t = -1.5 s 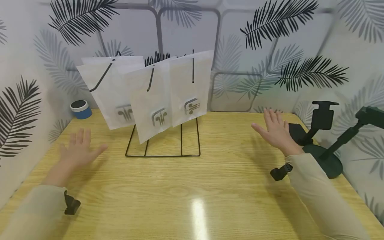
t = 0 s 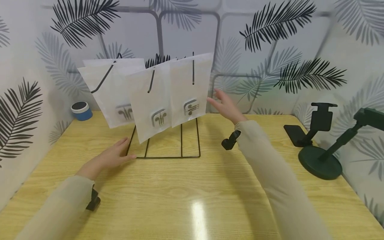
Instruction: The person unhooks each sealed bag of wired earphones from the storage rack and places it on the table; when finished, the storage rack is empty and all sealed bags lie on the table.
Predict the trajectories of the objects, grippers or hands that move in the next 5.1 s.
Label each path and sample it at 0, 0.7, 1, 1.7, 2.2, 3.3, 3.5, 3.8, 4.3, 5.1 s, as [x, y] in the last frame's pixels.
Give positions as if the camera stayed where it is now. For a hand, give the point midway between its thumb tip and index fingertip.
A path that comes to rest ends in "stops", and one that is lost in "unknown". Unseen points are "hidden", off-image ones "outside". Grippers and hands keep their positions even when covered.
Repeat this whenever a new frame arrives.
sealed bag with black earphones: [190, 91] [190, 91] [190, 91] [189, 92] [188, 95] [195, 103] [196, 106] [197, 110] [199, 116] [230, 124]
right hand: [210, 95] [207, 95] [205, 97] [205, 94] [203, 100] [212, 110] [214, 113] [216, 118] [220, 123] [246, 129]

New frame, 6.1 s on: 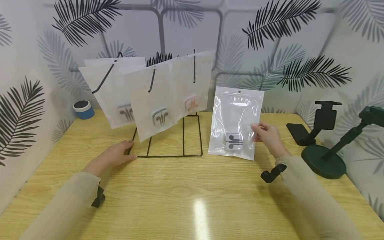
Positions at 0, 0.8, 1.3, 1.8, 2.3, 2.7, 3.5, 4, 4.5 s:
sealed bag with black earphones: [235, 123] [230, 129] [222, 132] stops
right hand: [247, 125] [241, 127] [237, 129] [236, 131] [236, 130] [240, 124] [219, 86] [208, 79] [205, 90]

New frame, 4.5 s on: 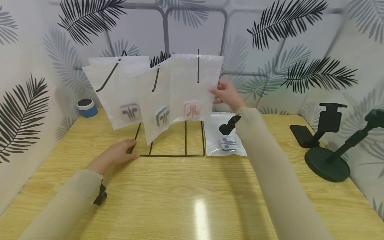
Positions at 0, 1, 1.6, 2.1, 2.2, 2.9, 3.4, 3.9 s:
sealed bag with pink earphones: [195, 88] [197, 92] [198, 99] [199, 105] [198, 107] [198, 116] [206, 120] [233, 121]
right hand: [208, 90] [213, 97] [215, 103] [218, 109] [217, 111] [218, 118] [227, 122] [251, 125]

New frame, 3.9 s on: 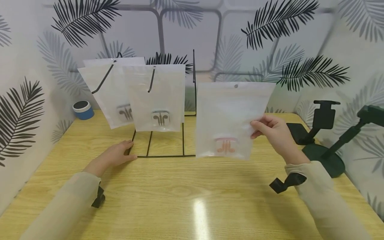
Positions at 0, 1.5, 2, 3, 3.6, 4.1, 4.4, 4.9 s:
sealed bag with pink earphones: [229, 120] hidden [270, 127] [265, 131] stops

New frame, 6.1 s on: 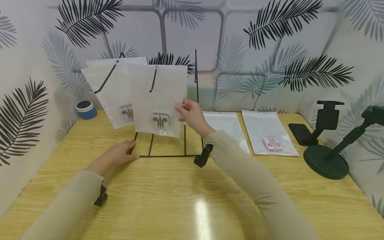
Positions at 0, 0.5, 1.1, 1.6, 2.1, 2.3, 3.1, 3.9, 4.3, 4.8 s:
sealed bag with black earphones: [158, 100] [159, 101] [158, 103] [159, 108] [158, 116] [159, 120] [163, 128] [197, 144] [227, 148] [261, 159]
right hand: [179, 104] [179, 105] [180, 109] [180, 115] [181, 121] [182, 124] [187, 132] [225, 148] [248, 150] [279, 158]

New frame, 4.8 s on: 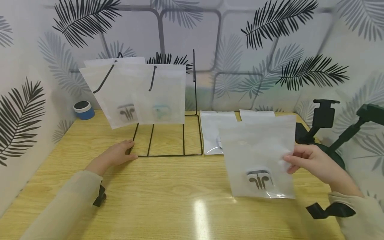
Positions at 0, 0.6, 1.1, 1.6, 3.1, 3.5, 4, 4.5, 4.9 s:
sealed bag with black earphones: [259, 157] [287, 165] [298, 186] [294, 197] [298, 195] stops
right hand: [277, 156] [302, 161] [306, 172] [301, 184] [287, 146] [238, 116] [191, 95] [182, 92] [178, 97]

